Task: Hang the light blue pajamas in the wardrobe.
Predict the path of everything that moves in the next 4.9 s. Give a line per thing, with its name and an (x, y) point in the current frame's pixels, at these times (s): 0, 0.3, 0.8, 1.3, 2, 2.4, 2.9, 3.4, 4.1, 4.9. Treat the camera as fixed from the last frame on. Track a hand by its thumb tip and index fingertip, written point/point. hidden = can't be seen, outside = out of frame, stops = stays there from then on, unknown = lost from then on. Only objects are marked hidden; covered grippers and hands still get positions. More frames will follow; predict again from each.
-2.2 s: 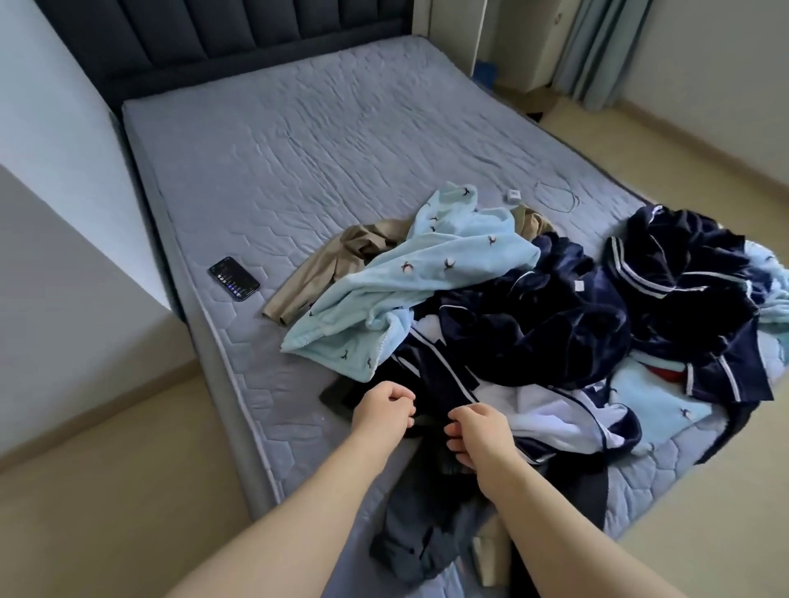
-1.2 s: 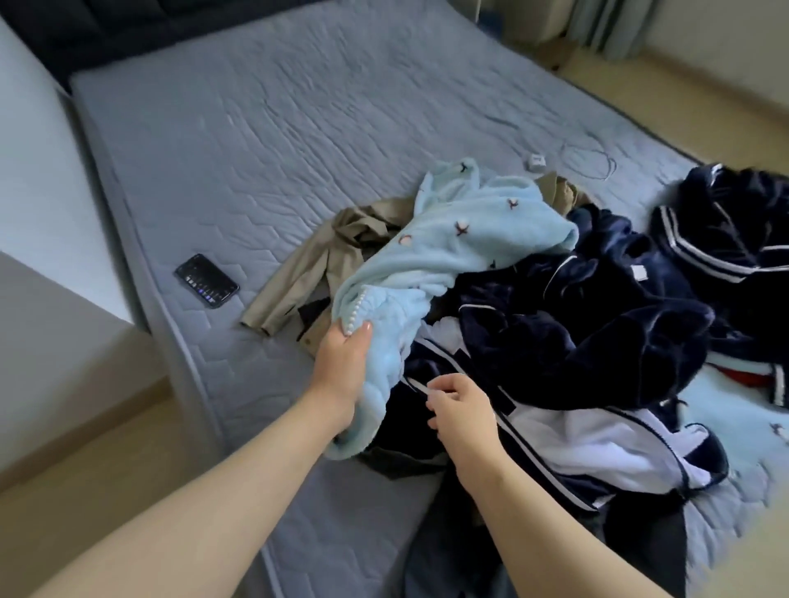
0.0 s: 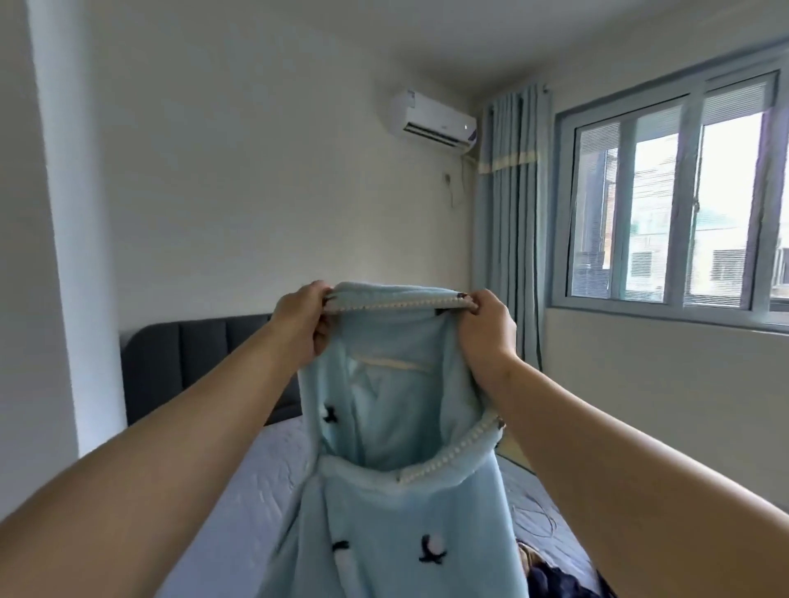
light blue pajama top: (401, 475) (391, 552) outside outside outside hidden hidden hidden hidden hidden
left hand: (329, 293)/(325, 301) (363, 408)/(332, 403) (302, 570)/(313, 576) outside outside unknown
right hand: (468, 311)/(454, 313) (413, 404)/(400, 401) (352, 575)/(367, 583) outside outside unknown

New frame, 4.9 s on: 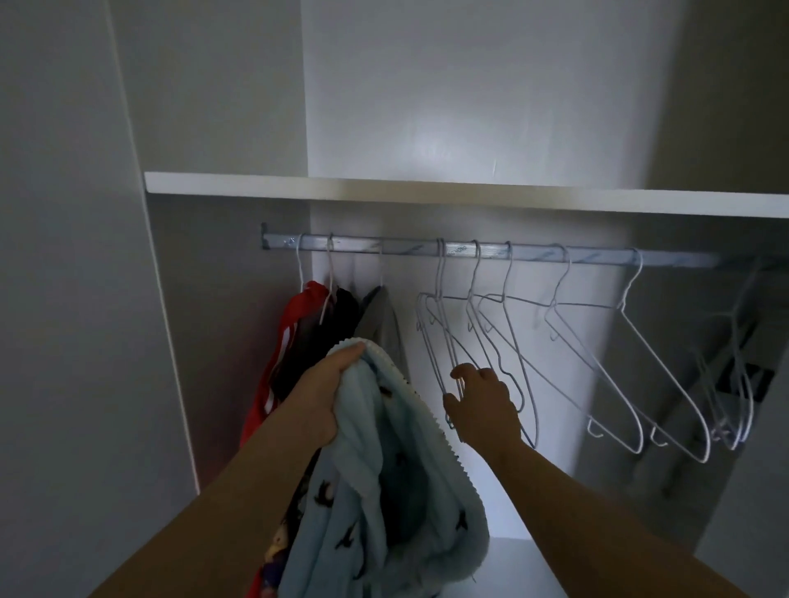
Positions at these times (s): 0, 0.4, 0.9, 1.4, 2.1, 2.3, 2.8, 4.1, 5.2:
light blue pajama top: (382, 487) (397, 443) (407, 430) (389, 432) (368, 542) (406, 584) outside outside outside
white wire hanger: (440, 339) (443, 342) (443, 339) (432, 326) (457, 401) (484, 428) outside outside outside
left hand: (365, 342)/(375, 361) (366, 330)/(376, 343) (372, 328)/(382, 344) (363, 332)/(372, 347) (386, 397)/(396, 423) (432, 389)/(432, 436) (621, 482)/(637, 504) outside outside
right hand: (445, 387)/(453, 366) (452, 369)/(453, 348) (470, 348)/(463, 345) (456, 324)/(455, 328) (477, 436)/(482, 455) (518, 489)/(533, 513) outside unknown

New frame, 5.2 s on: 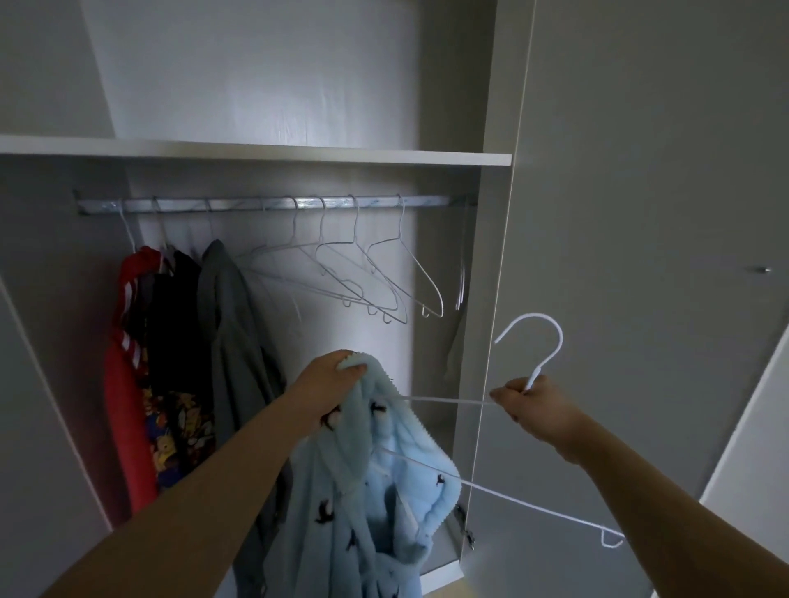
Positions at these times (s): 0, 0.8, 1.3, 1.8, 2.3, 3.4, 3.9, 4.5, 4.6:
light blue pajama top: (364, 487) (399, 493) (390, 491) (366, 435) (355, 432) (351, 476) (372, 488) (402, 469) (400, 471)
white wire hanger: (493, 444) (456, 482) (473, 445) (449, 313) (399, 321) (344, 376) (383, 388) (376, 344) (387, 345)
left hand: (358, 360)/(368, 366) (435, 355)/(444, 349) (439, 397)/(419, 376) (393, 296)/(377, 276) (339, 306)/(322, 272) (322, 383)/(306, 338) (351, 412)/(353, 371) (381, 360)/(364, 325) (390, 363)/(373, 328)
right hand: (492, 389)/(515, 411) (447, 407)/(450, 421) (461, 362)/(468, 392) (438, 427)/(488, 415) (461, 408)/(446, 403) (483, 401)/(485, 403) (491, 367)/(505, 377) (464, 382)/(459, 357) (461, 392)/(463, 356)

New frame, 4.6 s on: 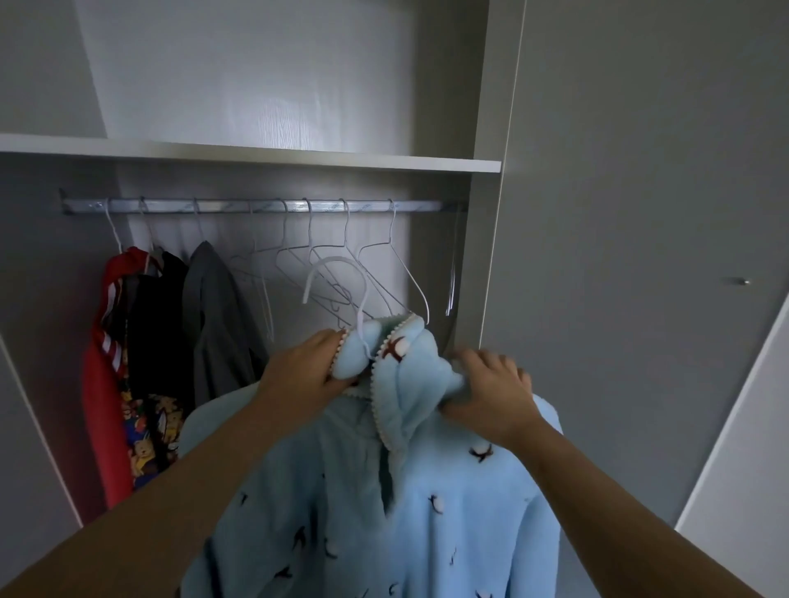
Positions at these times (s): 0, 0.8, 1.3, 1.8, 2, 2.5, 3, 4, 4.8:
light blue pajama top: (376, 481) (417, 486) (394, 477) (341, 449) (329, 434) (333, 423) (363, 419) (305, 356) (318, 378)
white wire hanger: (366, 351) (413, 369) (375, 345) (283, 301) (249, 292) (232, 278) (256, 267) (224, 192) (239, 221)
gray hooded jacket: (222, 333) (222, 333) (222, 333) (201, 341) (196, 333) (202, 329) (234, 356) (226, 354) (251, 379)
left hand: (366, 370)/(353, 333) (346, 362)/(357, 341) (309, 357)/(319, 342) (225, 317)/(235, 305) (225, 306)/(233, 297) (185, 300)/(188, 293) (243, 299)/(235, 277) (207, 290)/(211, 275) (211, 288)/(213, 273)
right hand: (441, 400)/(446, 363) (457, 417)/(458, 420) (421, 402)/(420, 408) (327, 363)/(332, 373) (297, 352)/(302, 359) (283, 337)/(285, 340) (299, 327)/(302, 327) (245, 257)/(249, 259) (257, 275)/(259, 280)

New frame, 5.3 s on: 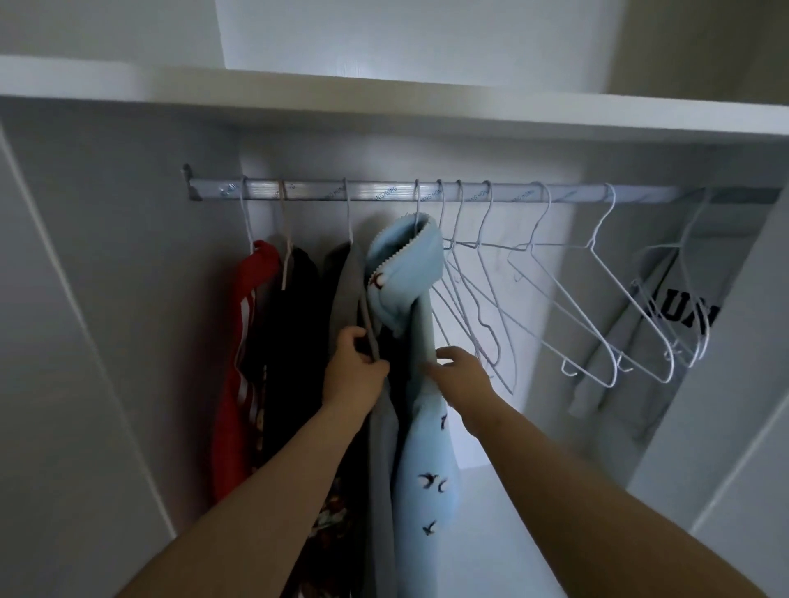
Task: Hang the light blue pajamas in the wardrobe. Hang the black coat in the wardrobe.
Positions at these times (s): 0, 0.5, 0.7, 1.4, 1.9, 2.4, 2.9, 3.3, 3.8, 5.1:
light blue pajama top: (419, 407) (380, 382) (380, 382) (380, 382) (380, 382) hidden hidden hidden hidden hidden
gray hooded jacket: (366, 401) (328, 410) (328, 410) (328, 410) (328, 410) hidden hidden hidden hidden hidden
left hand: (386, 358)/(369, 330) (484, 554)/(485, 552) outside unknown
right hand: (425, 362)/(431, 348) (535, 562)/(531, 563) outside unknown

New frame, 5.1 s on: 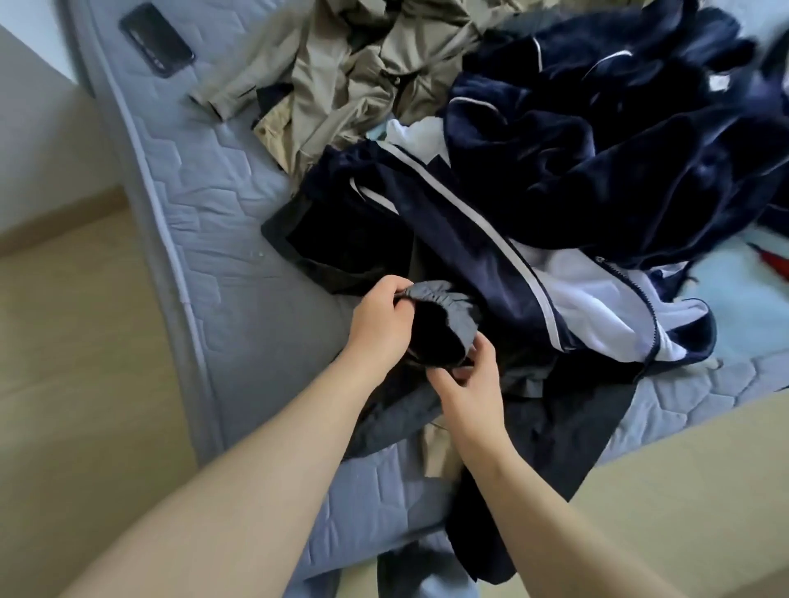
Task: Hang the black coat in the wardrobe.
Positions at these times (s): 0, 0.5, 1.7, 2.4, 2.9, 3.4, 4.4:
black coat: (444, 370) (300, 433) hidden hidden hidden hidden hidden
left hand: (402, 292)/(418, 287) (195, 239)/(204, 257) unknown
right hand: (421, 355)/(448, 317) (268, 331)/(299, 257) unknown

